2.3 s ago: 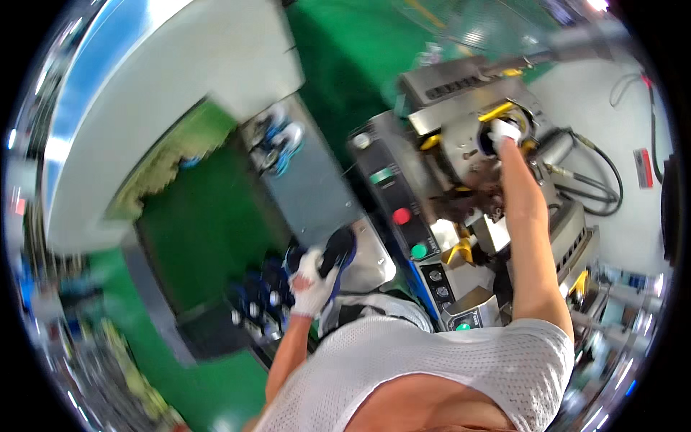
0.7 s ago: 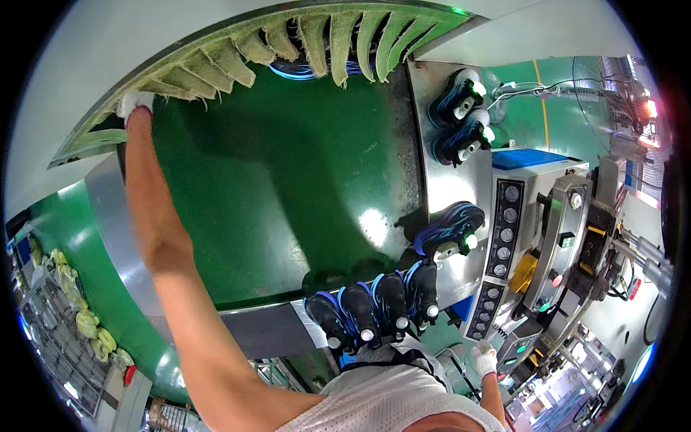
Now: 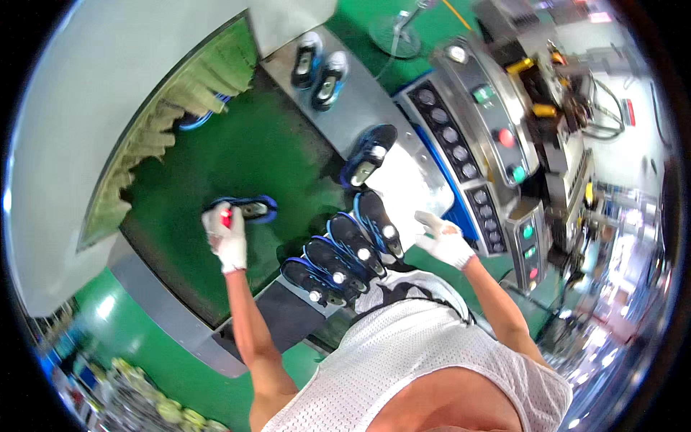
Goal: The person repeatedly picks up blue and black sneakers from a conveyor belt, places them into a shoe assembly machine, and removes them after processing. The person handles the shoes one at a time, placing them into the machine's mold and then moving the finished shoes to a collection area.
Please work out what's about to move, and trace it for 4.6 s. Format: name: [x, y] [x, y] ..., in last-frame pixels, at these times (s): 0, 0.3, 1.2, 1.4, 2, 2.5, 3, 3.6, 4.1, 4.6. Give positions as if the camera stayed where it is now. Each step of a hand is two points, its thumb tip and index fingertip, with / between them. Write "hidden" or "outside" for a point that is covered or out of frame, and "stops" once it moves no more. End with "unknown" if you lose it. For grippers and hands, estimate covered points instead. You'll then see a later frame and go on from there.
black and blue sneaker: [244, 210] [428, 191] [545, 304] [537, 294] [553, 191] [574, 201] hidden hidden hidden hidden
black and blue sneaker: hidden hidden [554, 189] [557, 194] [481, 230] [396, 199] [407, 209] [433, 234] [490, 357] [458, 404]
black and blue sneaker: [378, 225] [378, 225] [378, 225] [378, 225] [378, 225] [378, 225] [369, 217] [407, 216] [494, 329] [497, 380]
left hand: [237, 212]/[228, 206] [445, 236]/[449, 223] [557, 197]/[557, 181] [565, 198]/[559, 181] [478, 242]/[465, 216] [410, 215]/[380, 210] [391, 236]/[363, 225] [412, 240]/[387, 227] [487, 332]/[497, 309] [490, 381]/[499, 373]
right hand: [417, 240]/[421, 216] [426, 235]/[435, 202] [545, 317]/[541, 305] [535, 307]/[531, 302] [555, 190]/[554, 194] [564, 201]/[575, 199] [446, 235]/[461, 204] [435, 243]/[430, 253] [486, 363]/[478, 360] [460, 405]/[450, 414]

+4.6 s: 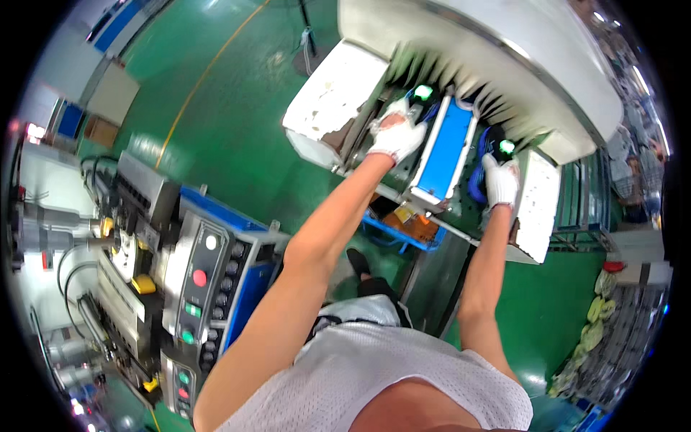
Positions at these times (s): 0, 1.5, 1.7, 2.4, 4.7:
black and blue sneaker: hidden hidden hidden [115, 367] [246, 391]
black and blue sneaker: hidden outside outside [226, 411] [129, 325]
left hand: [426, 125]/[405, 101] outside outside [230, 416]/[214, 410] [264, 376]/[260, 384]
right hand: [491, 158]/[511, 160] [285, 302]/[276, 287] [270, 327]/[264, 317] [240, 413]/[227, 405] [130, 329]/[125, 321]

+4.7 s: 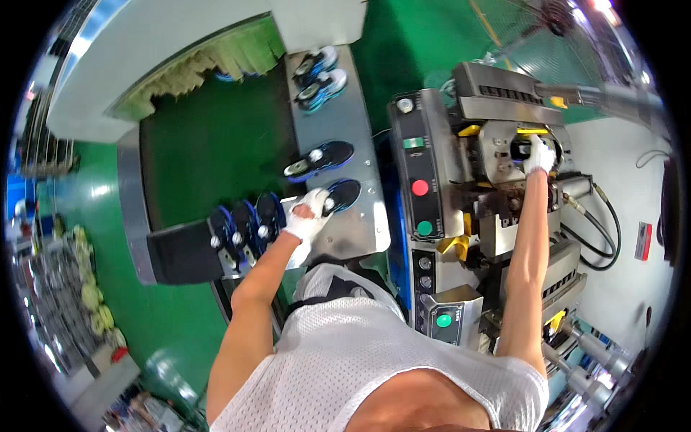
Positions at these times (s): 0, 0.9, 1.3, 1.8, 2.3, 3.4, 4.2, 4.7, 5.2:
black and blue sneaker: [320, 161] [327, 161] [350, 227] [370, 369] outside hidden hidden hidden outside
black and blue sneaker: [337, 198] [334, 198] [354, 258] [356, 408] outside hidden hidden hidden outside
black and blue sneaker: [232, 76] [232, 76] [232, 76] [232, 76] [232, 76] [232, 76] [247, 115] [380, 287] [460, 401]
left hand: [329, 213]/[326, 194] [316, 183]/[316, 158] [336, 245]/[326, 218] [354, 359]/[375, 343] outside [237, 148]/[234, 139] [252, 134]/[246, 118] [358, 268]/[380, 253] [516, 327]/[530, 310]
right hand: [524, 141]/[532, 141] [320, 204]/[354, 211] [352, 266]/[360, 265] [344, 402]/[347, 402] outside [359, 292]/[373, 283] [338, 264]/[352, 257] [348, 275]/[371, 258] [429, 394]/[437, 379]

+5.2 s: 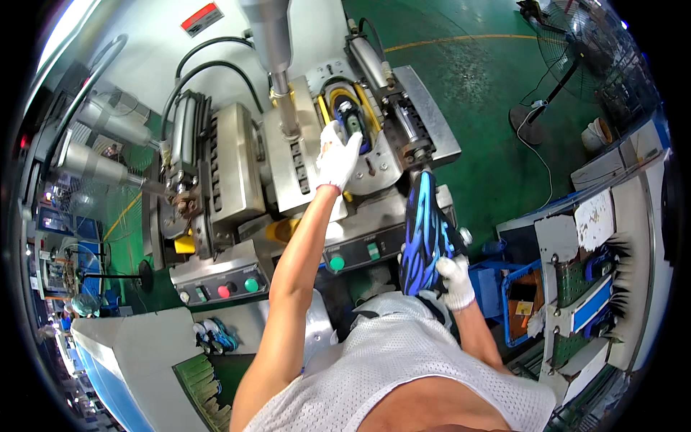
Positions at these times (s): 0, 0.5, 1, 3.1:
black and blue sneaker: [349, 119] [357, 117] [308, 303] [498, 327]
black and blue sneaker: [426, 232] [446, 214] [354, 118] hidden
left hand: [358, 137]/[338, 124] [342, 113]/[327, 114] [309, 316]/[291, 305] [451, 330]/[430, 293]
right hand: [437, 262]/[426, 245] [449, 250]/[454, 245] [353, 117]/[363, 115] [493, 339]/[496, 335]

